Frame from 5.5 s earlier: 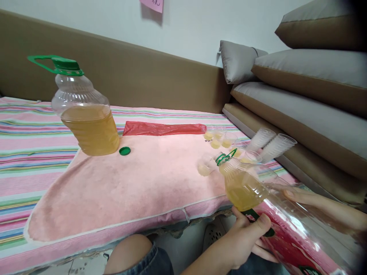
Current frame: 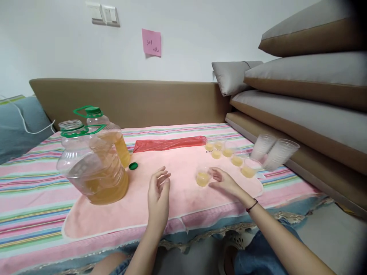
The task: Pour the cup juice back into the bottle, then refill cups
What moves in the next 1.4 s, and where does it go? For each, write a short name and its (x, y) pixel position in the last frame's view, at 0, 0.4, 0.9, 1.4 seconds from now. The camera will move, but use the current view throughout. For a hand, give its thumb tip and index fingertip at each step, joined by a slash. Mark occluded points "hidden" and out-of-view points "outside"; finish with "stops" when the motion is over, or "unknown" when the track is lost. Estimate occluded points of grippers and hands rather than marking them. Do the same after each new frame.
clear plastic cup of juice: (202, 176) (203, 175) (224, 155) (228, 151)
left hand: (169, 177)/(167, 173) (177, 172)/(176, 168) (181, 174)/(180, 171) (181, 172)/(180, 170)
right hand: (209, 181)/(209, 168) (203, 178)/(206, 168) (222, 154)/(227, 150) (222, 149)/(228, 145)

